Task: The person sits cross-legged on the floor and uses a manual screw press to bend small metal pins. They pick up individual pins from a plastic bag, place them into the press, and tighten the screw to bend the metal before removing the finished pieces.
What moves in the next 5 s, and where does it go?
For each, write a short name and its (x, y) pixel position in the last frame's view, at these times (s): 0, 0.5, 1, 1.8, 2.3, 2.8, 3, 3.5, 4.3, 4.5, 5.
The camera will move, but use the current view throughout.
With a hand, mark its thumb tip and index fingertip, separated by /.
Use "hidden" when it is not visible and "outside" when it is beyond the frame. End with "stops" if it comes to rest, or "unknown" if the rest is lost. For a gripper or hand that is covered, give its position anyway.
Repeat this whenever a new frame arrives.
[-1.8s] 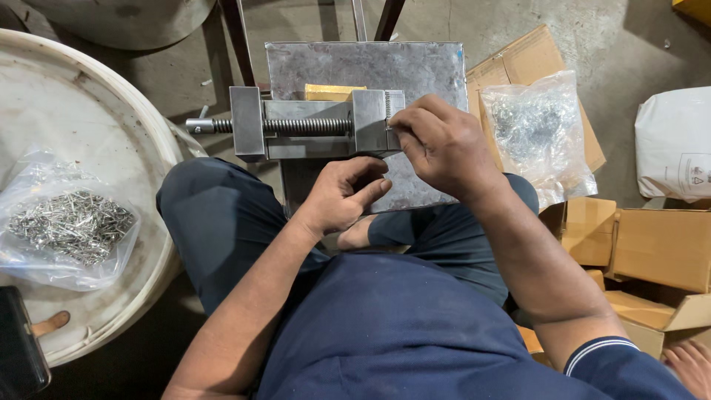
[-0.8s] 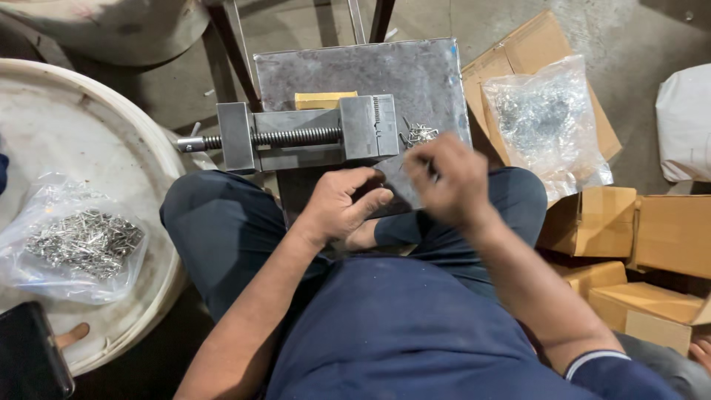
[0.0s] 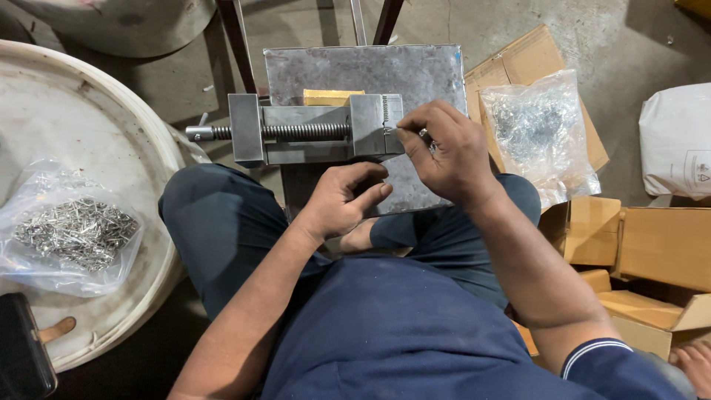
small pile of metal pins: (425, 137) (426, 136) (426, 136) (422, 123) stops
small metal pin: hidden hidden hidden hidden (437, 165) (420, 168) (419, 168) (396, 186) (395, 132) (396, 133) hidden
left hand: (389, 190)/(389, 176) (389, 189)/(390, 176) (385, 191)/(384, 180) (383, 188)/(380, 178) (384, 188)/(382, 179) (384, 187)/(381, 177) (387, 188)/(386, 176) (393, 191)/(389, 192) (392, 190)/(393, 183) stops
right hand: (403, 133)/(406, 127) (399, 133)/(399, 125) (402, 168)/(405, 130) (413, 167)/(424, 120) (447, 174)/(448, 167) (424, 178)/(425, 171) (422, 182)/(426, 176) (400, 192)/(401, 185) (403, 135)/(405, 130) (405, 136)/(407, 131) (424, 139)/(420, 130)

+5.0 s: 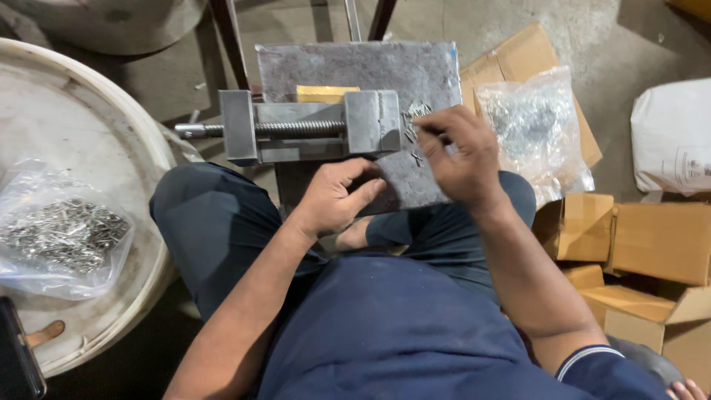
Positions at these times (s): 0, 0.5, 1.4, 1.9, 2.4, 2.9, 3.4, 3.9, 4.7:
small metal pin: hidden (423, 154) (390, 182) (397, 132) (391, 126) hidden hidden hidden hidden
small metal pin: hidden hidden hidden hidden hidden hidden (410, 144) (386, 177) (388, 132)
left hand: (383, 183)/(384, 172) (382, 181)/(379, 174) (388, 185)/(384, 182) (384, 182)/(385, 172) (386, 183)/(387, 174) (384, 183)/(385, 173) (385, 182)/(383, 172) (392, 195)/(389, 183) (385, 187)/(386, 177)
right hand: (421, 130)/(417, 121) (431, 165)/(433, 157) (402, 183)/(397, 187) (407, 138)/(409, 131) (399, 129)/(403, 124) (413, 135)/(407, 118) (416, 159)/(416, 147) (395, 179)/(400, 174) (397, 139)/(401, 133)

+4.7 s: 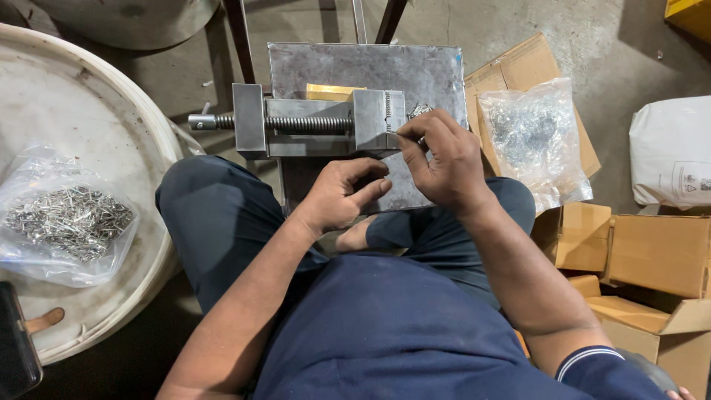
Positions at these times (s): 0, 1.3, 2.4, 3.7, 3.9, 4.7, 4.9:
small metal pin: hidden (435, 137) (391, 175) hidden hidden hidden hidden
small metal pin: hidden hidden hidden (427, 135) (421, 132) (393, 178) (399, 171)
left hand: (388, 187)/(389, 177) (391, 186)/(390, 176) (385, 178)/(378, 193) (384, 183)/(382, 178) (384, 183)/(383, 179) (392, 185)/(387, 186) (391, 186)/(391, 180)
right hand: (401, 138)/(405, 133) (442, 136)/(448, 133) (395, 174)/(401, 169) (432, 141)/(434, 129) (426, 138)/(430, 129) (402, 177)/(400, 175) (406, 173)/(411, 168)

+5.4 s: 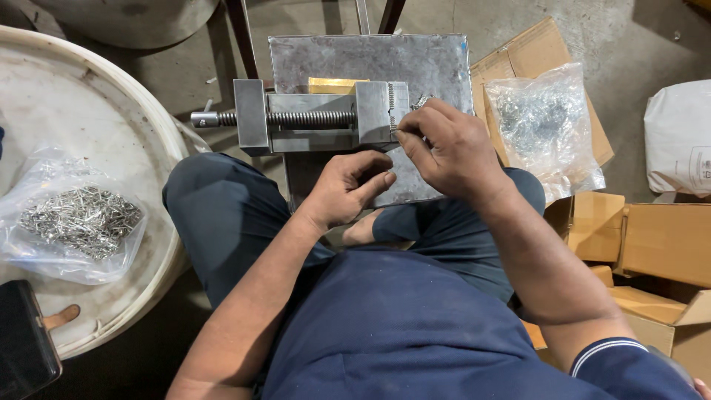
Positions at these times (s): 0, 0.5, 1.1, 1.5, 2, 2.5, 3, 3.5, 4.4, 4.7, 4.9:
small metal pin: hidden hidden (416, 145) (416, 145) (411, 161) (399, 176) (402, 132) (399, 130) hidden hidden hidden
right hand: (400, 133)/(405, 130) (450, 124)/(451, 117) (425, 154)/(428, 147) (423, 145)/(430, 143) (416, 163)/(421, 161) (407, 177)/(403, 176) (412, 136)/(414, 129) (404, 138)/(404, 130) (423, 135)/(424, 129) (424, 138)/(423, 129) (426, 141)/(424, 129)

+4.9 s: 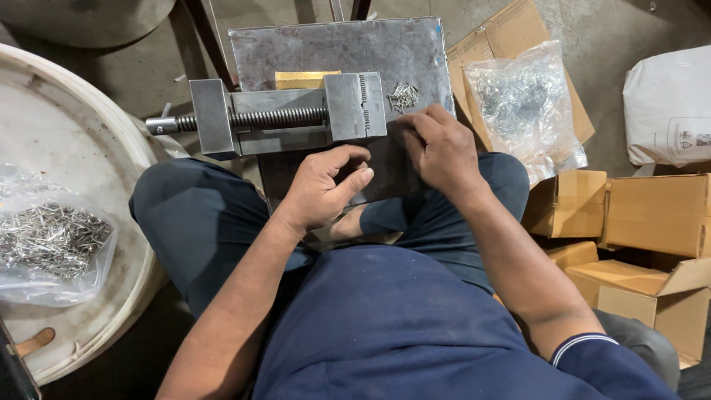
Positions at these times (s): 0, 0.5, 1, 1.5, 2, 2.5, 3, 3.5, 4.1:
small metal pin: (393, 121) (390, 118) (372, 163) (372, 170) (354, 171) (348, 180) (372, 186) (363, 167) (356, 152)
left hand: (369, 174)/(369, 160) (372, 175)/(370, 161) (372, 171)/(371, 165) (376, 181)/(375, 180) (359, 194)/(359, 181) (348, 193)/(348, 184) (364, 193)/(366, 183) (364, 178)/(365, 161) (345, 182)/(338, 163)
right hand: (404, 131)/(401, 118) (394, 124)/(397, 116) (382, 159)/(379, 162) (387, 174)/(383, 178) (363, 174)/(357, 168) (354, 183)/(352, 176) (380, 187)/(383, 181) (399, 132)/(403, 126) (364, 155)/(366, 151)

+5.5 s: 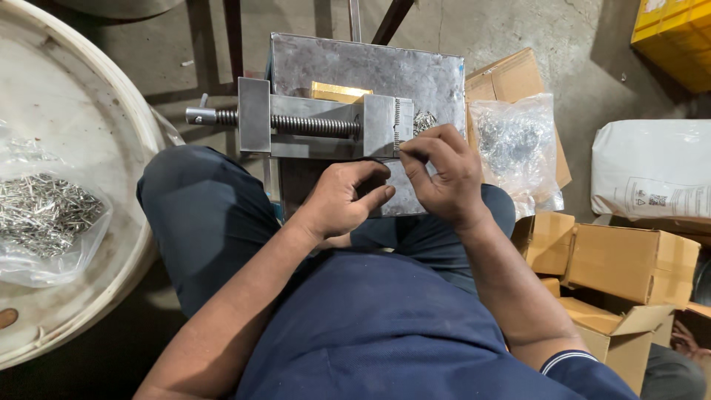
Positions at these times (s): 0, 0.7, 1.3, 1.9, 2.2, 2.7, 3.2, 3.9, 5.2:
small metal pin: hidden hidden (426, 138) (422, 151) (411, 147) (384, 184) (400, 175) (393, 149) hidden
left hand: (393, 193)/(389, 177) (390, 188)/(386, 176) (381, 184)/(375, 173) (380, 186)/(376, 174) (382, 186)/(378, 174) (396, 206)/(372, 198) (390, 194)/(384, 183) (389, 190)/(388, 172) (390, 192)/(385, 175)
right hand: (403, 153)/(405, 147) (391, 164)/(406, 115) (432, 157)/(435, 143) (429, 158)/(430, 149) (417, 156)/(414, 149) (394, 185)/(397, 181) (404, 175)/(410, 171) (402, 150)/(403, 146) (419, 156)/(422, 134)

